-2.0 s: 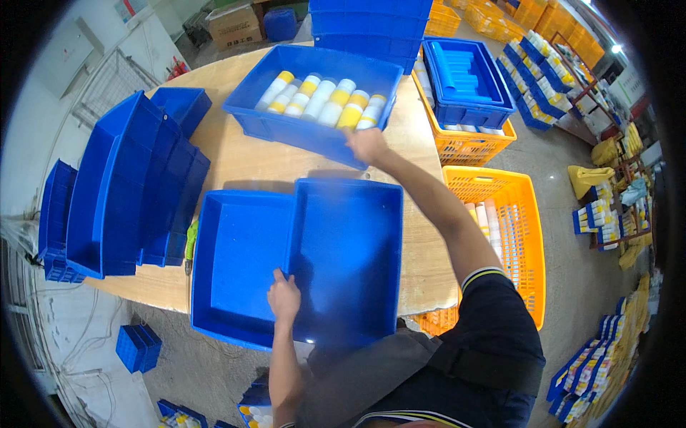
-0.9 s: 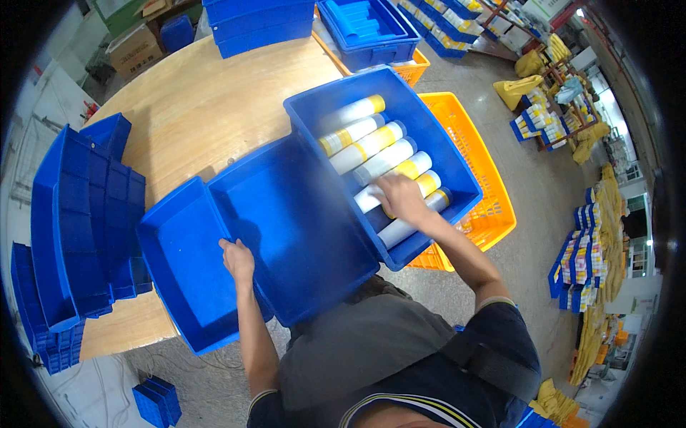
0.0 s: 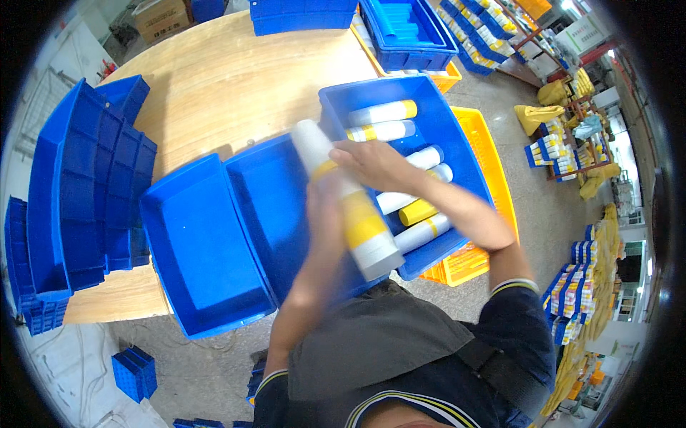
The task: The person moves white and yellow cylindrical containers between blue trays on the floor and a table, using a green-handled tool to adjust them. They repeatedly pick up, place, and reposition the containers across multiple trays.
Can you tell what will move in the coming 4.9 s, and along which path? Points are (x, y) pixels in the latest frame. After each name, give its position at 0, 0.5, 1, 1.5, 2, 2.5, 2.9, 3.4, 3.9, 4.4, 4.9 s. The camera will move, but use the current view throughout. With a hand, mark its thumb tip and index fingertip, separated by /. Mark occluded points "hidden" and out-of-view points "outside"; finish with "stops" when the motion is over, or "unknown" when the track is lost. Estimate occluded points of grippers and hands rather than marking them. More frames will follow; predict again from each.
stack of white and yellow cups: (346, 200) (273, 246) (277, 245) (312, 211) (291, 242) (285, 243) (313, 192) (338, 155) hidden hidden hidden
stack of white and yellow cups: (383, 112) (383, 112) (383, 112) (383, 112) (383, 112) (383, 112) (383, 112) (378, 117) (375, 121) (406, 130) (313, 248)
left hand: (328, 176)/(331, 171) (253, 210)/(284, 208) (245, 216)/(273, 217) (263, 212)/(287, 213) (261, 232)/(291, 231) (261, 251)/(285, 244) (284, 224)/(302, 215) (304, 169)/(313, 170) (307, 234)/(315, 233) (372, 221)/(337, 200) (314, 283)/(297, 259)
right hand: (337, 166)/(335, 152) (294, 164)/(271, 179) (278, 180)/(260, 199) (289, 177)/(272, 196) (304, 181)/(279, 199) (273, 235)/(266, 236) (298, 196)/(289, 201) (356, 130)/(364, 115) (376, 135)/(362, 111) (387, 103)/(377, 103) (300, 212)/(291, 223)

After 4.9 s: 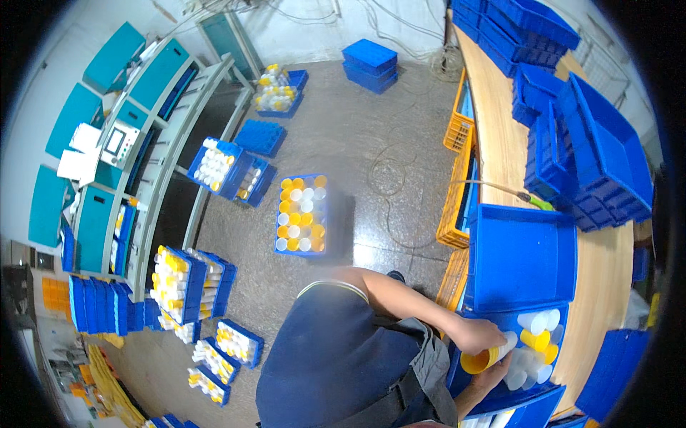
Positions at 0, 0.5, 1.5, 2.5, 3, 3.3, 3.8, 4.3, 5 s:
stack of white and yellow cups: (488, 353) (490, 356) (483, 327) (503, 329) hidden hidden hidden hidden hidden
stack of white and yellow cups: (508, 419) (508, 419) (508, 419) (508, 419) (511, 423) (503, 381) (478, 336) (494, 314) (474, 350)
left hand: (474, 351)/(497, 344) (484, 348)/(497, 345) (487, 316)/(504, 316) (501, 310)/(511, 317) (473, 377)/(478, 368) (504, 376)/(517, 366) (478, 317)/(494, 318) (493, 291)/(504, 299) (481, 328)/(489, 329)
right hand: (513, 351)/(503, 337) (487, 355)/(509, 348) (498, 347)/(500, 328) (490, 389)/(495, 379) (502, 426)/(516, 425) (489, 388)/(512, 389) (465, 352)/(494, 355) (474, 346)/(501, 354) (448, 367)/(483, 380)

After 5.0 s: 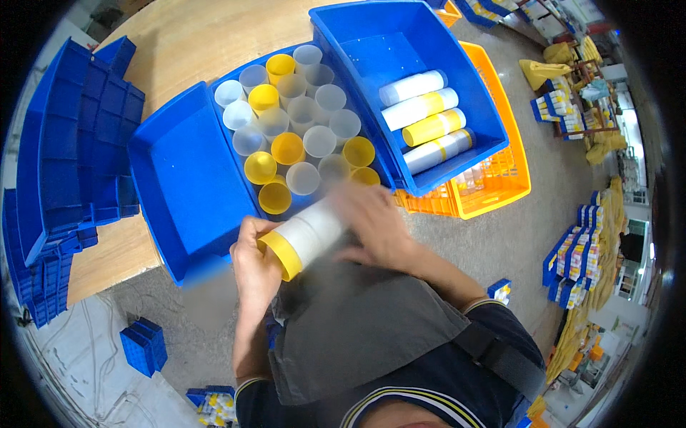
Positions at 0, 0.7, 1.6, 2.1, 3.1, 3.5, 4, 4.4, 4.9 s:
stack of white and yellow cups: (305, 235) (266, 244) hidden hidden hidden hidden hidden hidden hidden
stack of white and yellow cups: (419, 109) (421, 108) (296, 187) (196, 261) (160, 191) (159, 208) (158, 204) (179, 203) (169, 211)
left hand: (278, 239)/(272, 230) (260, 241)/(261, 227) (275, 167)/(266, 154) (154, 235)/(185, 210) (142, 172)/(166, 166) (135, 194)/(164, 187) (137, 193)/(165, 188) (152, 187)/(181, 186) (137, 208)/(166, 204)
right hand: (343, 238)/(337, 192) (402, 137)/(398, 120) (295, 148)/(301, 141) (193, 109)/(182, 133) (201, 139)/(209, 113) (198, 122)/(192, 145) (207, 115)/(192, 131) (205, 133)/(186, 152) (171, 172)/(170, 182)

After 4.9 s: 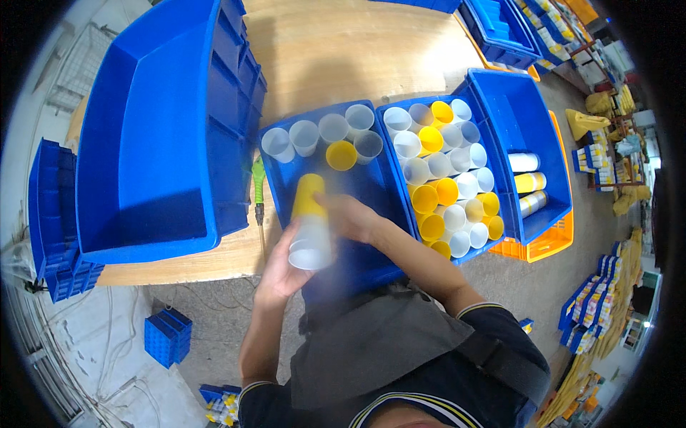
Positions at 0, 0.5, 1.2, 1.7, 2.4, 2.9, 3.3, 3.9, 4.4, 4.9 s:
stack of white and yellow cups: (311, 223) (306, 234) (339, 191) hidden hidden hidden hidden hidden hidden hidden
stack of white cups: (523, 163) (523, 163) (523, 163) (515, 127) (330, 287) (324, 277) (341, 258) (298, 206) hidden hidden
stack of mostly yellow cups: (530, 182) (530, 182) (530, 182) (530, 182) (530, 182) (530, 182) (530, 182) (531, 180) (523, 143) (379, 294)
left hand: (286, 214)/(322, 217) (287, 237)/(317, 235) (321, 180)/(344, 191) (397, 224)/(380, 209) (316, 318)/(310, 294) (306, 300)/(305, 282) (315, 269)/(318, 255) (307, 211)/(304, 202) (434, 238)/(435, 209) (366, 328)/(357, 310)
right hand: (322, 183)/(307, 191) (305, 197)/(298, 211) (482, 183)/(468, 173) (520, 145)/(527, 133) (325, 210)/(307, 232) (336, 227)/(314, 246) (366, 223)/(346, 228) (517, 171)/(515, 159) (514, 150)/(526, 122) (381, 242)/(381, 220)

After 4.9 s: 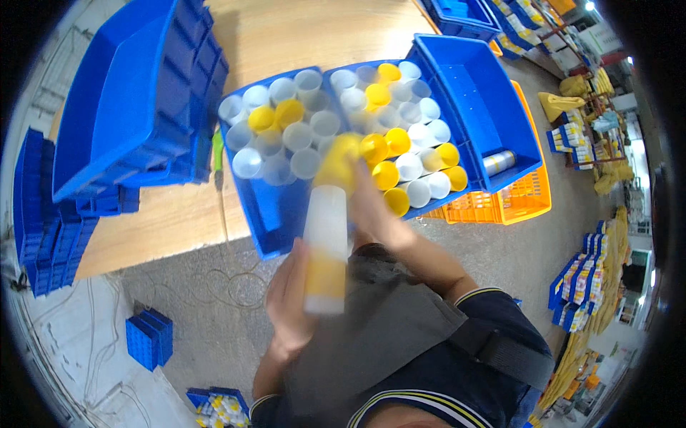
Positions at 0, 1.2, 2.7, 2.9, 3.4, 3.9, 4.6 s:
stack of mostly yellow cups: (328, 235) (274, 253) hidden hidden hidden hidden hidden
stack of white cups with yellow bands: (498, 163) (498, 163) (334, 207) (303, 258) (281, 290) (267, 301) (262, 304)
left hand: (315, 272)/(301, 247) (246, 273)/(251, 248) (329, 187)/(327, 179) (285, 243)/(311, 238) (269, 276)/(295, 274) (252, 287)/(280, 283) (252, 301)/(270, 286)
right hand: (328, 186)/(328, 165) (291, 223)/(280, 223) (359, 169)/(350, 152) (319, 160)/(310, 160) (332, 239)/(318, 213) (322, 227)/(321, 188) (289, 260)/(266, 243)

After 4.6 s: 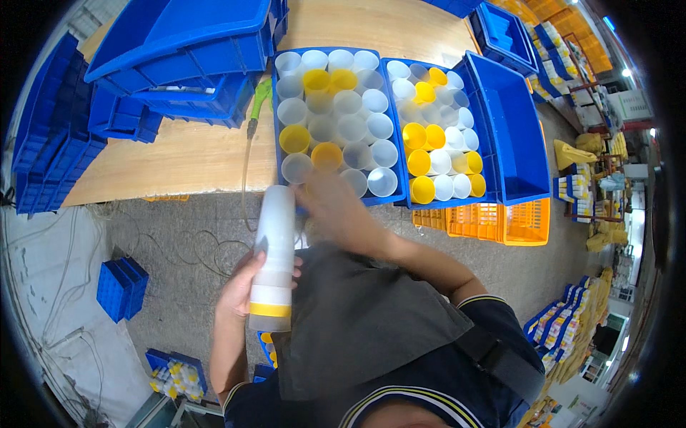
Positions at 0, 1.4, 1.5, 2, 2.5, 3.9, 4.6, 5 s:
deep blue plastic bin: (506, 128) (506, 128) (506, 128) (506, 128) (506, 128) (513, 118) (544, 89) (450, 225)
shallow blue tray: (436, 133) (436, 133) (436, 133) (415, 156) (436, 137) (311, 356) stops
shallow blue tray: (336, 128) (303, 140) (303, 141) (408, 133) (429, 137) (312, 369) stops
stack of white cups with yellow bands: (273, 259) (486, 139) (489, 137) hidden hidden (472, 132) (472, 132) hidden
left hand: (267, 251)/(284, 242) (255, 151)/(250, 146) (249, 155)/(246, 149) (356, 149)/(347, 150) (406, 160)/(375, 152) (340, 357)/(340, 359) (367, 312)/(358, 314) (418, 342)/(413, 343)
right hand: (313, 219)/(298, 193) (481, 166)/(494, 152) (487, 160)/(496, 148) (468, 141)/(465, 130) (472, 126)/(465, 120) (494, 120)/(503, 120) (547, 104)/(540, 94) (546, 182)/(534, 169)

